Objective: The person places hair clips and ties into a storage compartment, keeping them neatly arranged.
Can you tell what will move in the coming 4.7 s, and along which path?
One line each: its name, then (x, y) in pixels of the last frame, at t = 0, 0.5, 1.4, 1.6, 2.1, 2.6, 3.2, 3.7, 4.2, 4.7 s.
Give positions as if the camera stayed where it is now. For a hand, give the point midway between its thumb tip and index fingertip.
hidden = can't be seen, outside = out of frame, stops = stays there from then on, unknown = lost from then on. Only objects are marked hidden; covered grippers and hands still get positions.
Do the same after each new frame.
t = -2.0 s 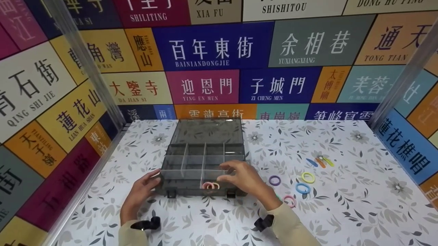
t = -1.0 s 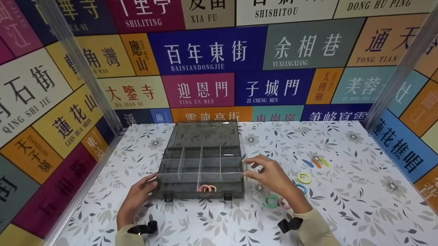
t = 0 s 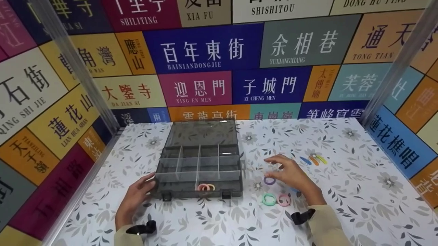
purple hair tie: (270, 180) (270, 180) (269, 179) (269, 179) (269, 179) (269, 176) (269, 176) (264, 170) (261, 167) (256, 166)
right hand: (268, 164) (271, 173) (273, 178) (273, 178) (273, 176) (272, 173) (272, 171) (270, 166) (266, 163) (261, 162)

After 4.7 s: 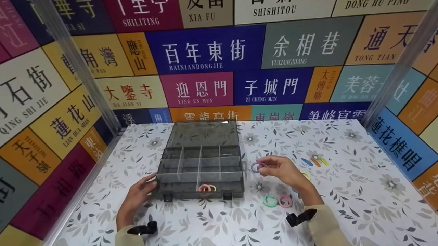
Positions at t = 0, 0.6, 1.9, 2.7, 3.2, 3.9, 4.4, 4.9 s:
purple hair tie: (257, 167) (241, 164) (212, 174) (204, 184) (205, 188) stops
right hand: (262, 163) (247, 161) (215, 172) (208, 179) (213, 179) (224, 171) (249, 165) (270, 168)

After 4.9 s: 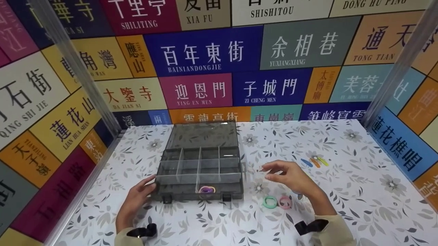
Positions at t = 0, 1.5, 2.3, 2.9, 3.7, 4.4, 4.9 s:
yellow hair tie: (302, 178) (302, 178) (303, 176) (303, 175) (297, 167) (279, 164) (263, 165)
right hand: (269, 169) (309, 167) (306, 174) (306, 174) (300, 164) (282, 164) (266, 164)

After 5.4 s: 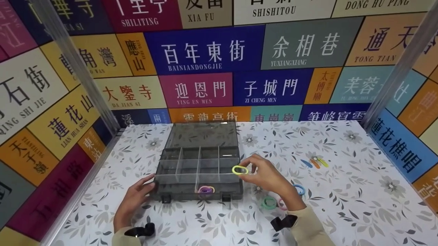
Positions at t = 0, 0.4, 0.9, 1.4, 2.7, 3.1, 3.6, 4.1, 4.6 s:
yellow hair tie: (240, 169) (231, 177) (232, 180) (231, 181) (233, 188) stops
right hand: (243, 169) (235, 175) (235, 179) (234, 179) (266, 174) (290, 169) (302, 178) (301, 185) (300, 187)

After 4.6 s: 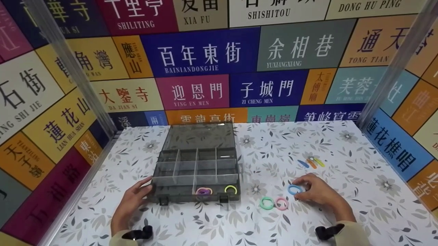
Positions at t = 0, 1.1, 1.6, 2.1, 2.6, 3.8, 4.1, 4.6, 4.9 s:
blue hair tie: (294, 189) (294, 187) (291, 187) (289, 186) (282, 181) (256, 176) (246, 178) (233, 184) (231, 184)
right hand: (297, 188) (297, 183) (297, 182) (294, 179) (290, 176) (264, 172) (254, 174) (240, 179) (238, 179)

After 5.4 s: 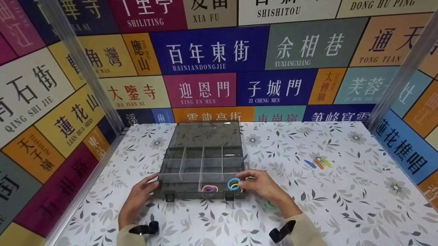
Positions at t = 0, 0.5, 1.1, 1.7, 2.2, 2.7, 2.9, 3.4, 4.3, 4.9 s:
right hand: (242, 177) (246, 176) (261, 175) (272, 188) (276, 195) (277, 199) (277, 200) (277, 199) (276, 196) (276, 193)

